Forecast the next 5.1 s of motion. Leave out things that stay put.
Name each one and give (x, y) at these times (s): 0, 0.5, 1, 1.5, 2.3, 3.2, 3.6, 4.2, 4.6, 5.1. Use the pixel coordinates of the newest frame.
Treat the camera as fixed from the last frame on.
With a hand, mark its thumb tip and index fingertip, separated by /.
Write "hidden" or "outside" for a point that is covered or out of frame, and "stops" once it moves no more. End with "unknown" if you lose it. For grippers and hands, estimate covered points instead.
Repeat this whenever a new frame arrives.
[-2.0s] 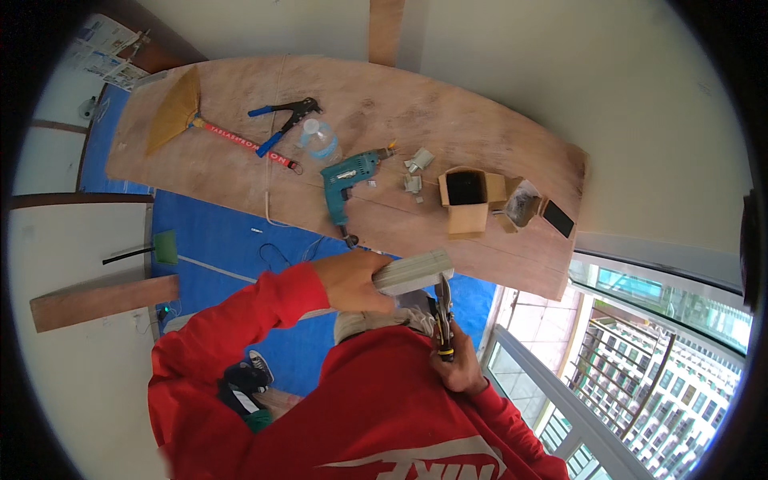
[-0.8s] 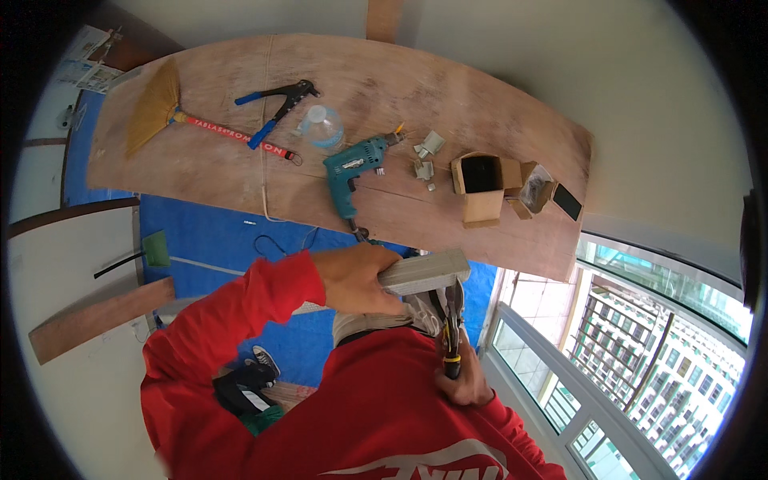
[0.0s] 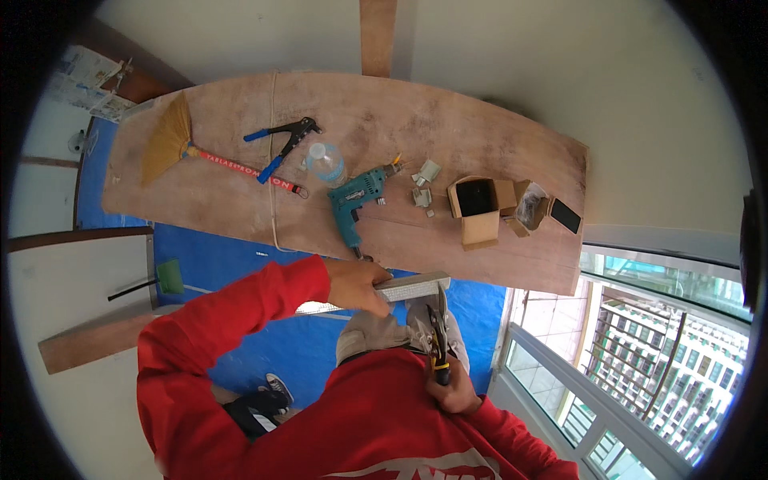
long silver metal channel: (402, 288) (394, 275) (230, 209) (234, 219) (298, 224) (272, 229) (263, 222) (258, 216) (253, 220) (255, 304)
yellow and black tin snips: (439, 341) (446, 340) (492, 354) (484, 364) (493, 378) (476, 369) (480, 358) (485, 367) (480, 364) (467, 346)
left hand: (381, 313)/(378, 300) (375, 300)/(377, 269) (323, 273)/(345, 249) (354, 302)/(361, 295) (394, 336)/(399, 322) (372, 318)/(370, 322) (374, 314)/(372, 319) (370, 320)/(369, 308) (353, 317)/(345, 314) (338, 344)/(350, 327)
right hand: (426, 383)/(430, 369) (435, 387)/(439, 354) (500, 402)/(487, 365) (512, 410)/(486, 361) (524, 413)/(496, 389) (506, 401)/(494, 378) (509, 389)/(500, 364) (525, 401)/(497, 377) (520, 403)/(508, 371) (499, 366)/(476, 337)

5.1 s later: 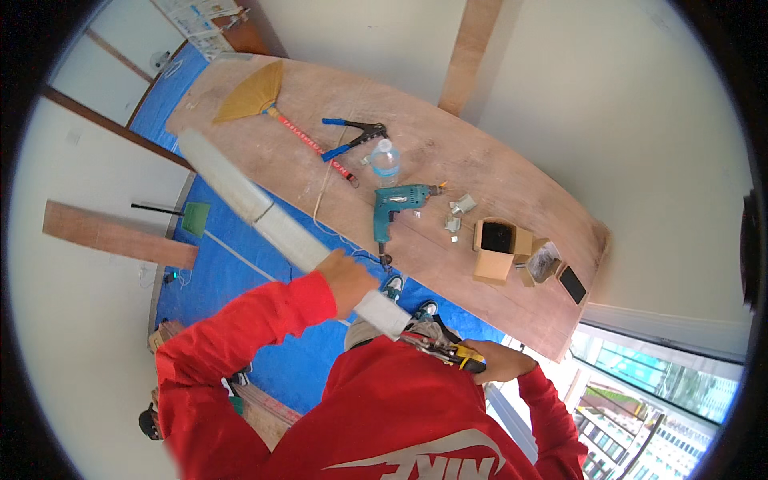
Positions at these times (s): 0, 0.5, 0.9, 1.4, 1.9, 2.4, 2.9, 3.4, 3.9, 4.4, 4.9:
long silver metal channel: (288, 236) (364, 269) (388, 265) (417, 285) (418, 290) (410, 290) (385, 276) (389, 247) (415, 249) (410, 255) (412, 257)
yellow and black tin snips: (449, 352) (445, 264) (450, 250) (450, 250) (450, 250) (450, 250) (446, 256) (456, 308) (445, 335) stops
left hand: (341, 299)/(357, 290) (353, 289)/(363, 258) (382, 290)/(382, 260) (403, 305)/(403, 267) (405, 305)/(397, 281) (399, 309)/(390, 286) (382, 297)/(362, 280) (383, 269)/(365, 254) (395, 267)/(382, 241) (395, 275)/(380, 249) (395, 280)/(381, 254)
right hand: (472, 380)/(459, 349) (438, 290)/(468, 277) (430, 271)/(439, 256) (454, 295)/(460, 286) (452, 302)/(459, 296) (441, 298)/(447, 294) (425, 290)/(463, 267) (438, 364)/(437, 327) (430, 390)/(447, 329) (430, 387)/(443, 327) (425, 385)/(440, 330)

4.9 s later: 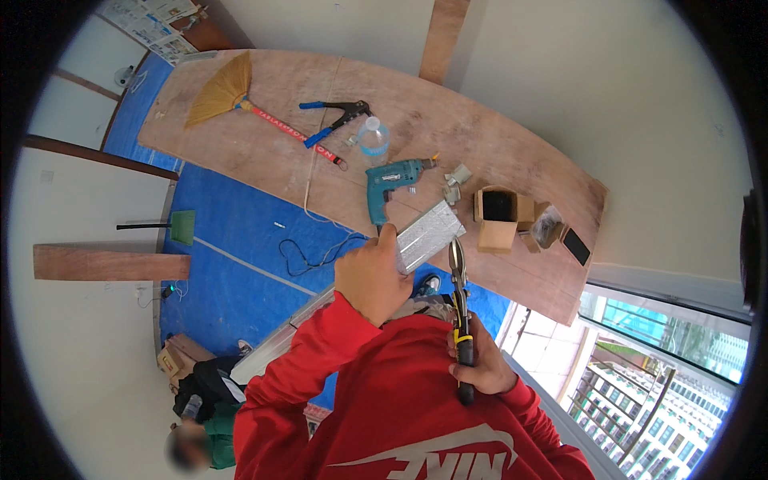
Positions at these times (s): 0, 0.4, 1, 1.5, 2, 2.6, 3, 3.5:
long silver metal channel: (420, 241) (430, 236) (429, 227) (421, 226) (418, 235) (413, 218) (397, 212) (303, 141)
yellow and black tin snips: (462, 316) (463, 308) (461, 298) (441, 280) (438, 286) (432, 260) (466, 293) (496, 340)
left hand: (405, 267)/(387, 242) (418, 263)/(401, 236) (415, 252)/(402, 229) (414, 250)/(395, 233) (411, 261)/(393, 240) (403, 235)/(394, 218) (393, 236)/(391, 205) (377, 225)/(386, 221)
right hand: (450, 372)/(456, 312) (450, 355)/(449, 303) (449, 342)/(445, 313) (426, 308)/(425, 300) (423, 315)/(426, 300) (418, 280)/(426, 279) (466, 332)/(465, 290) (508, 385)/(488, 328)

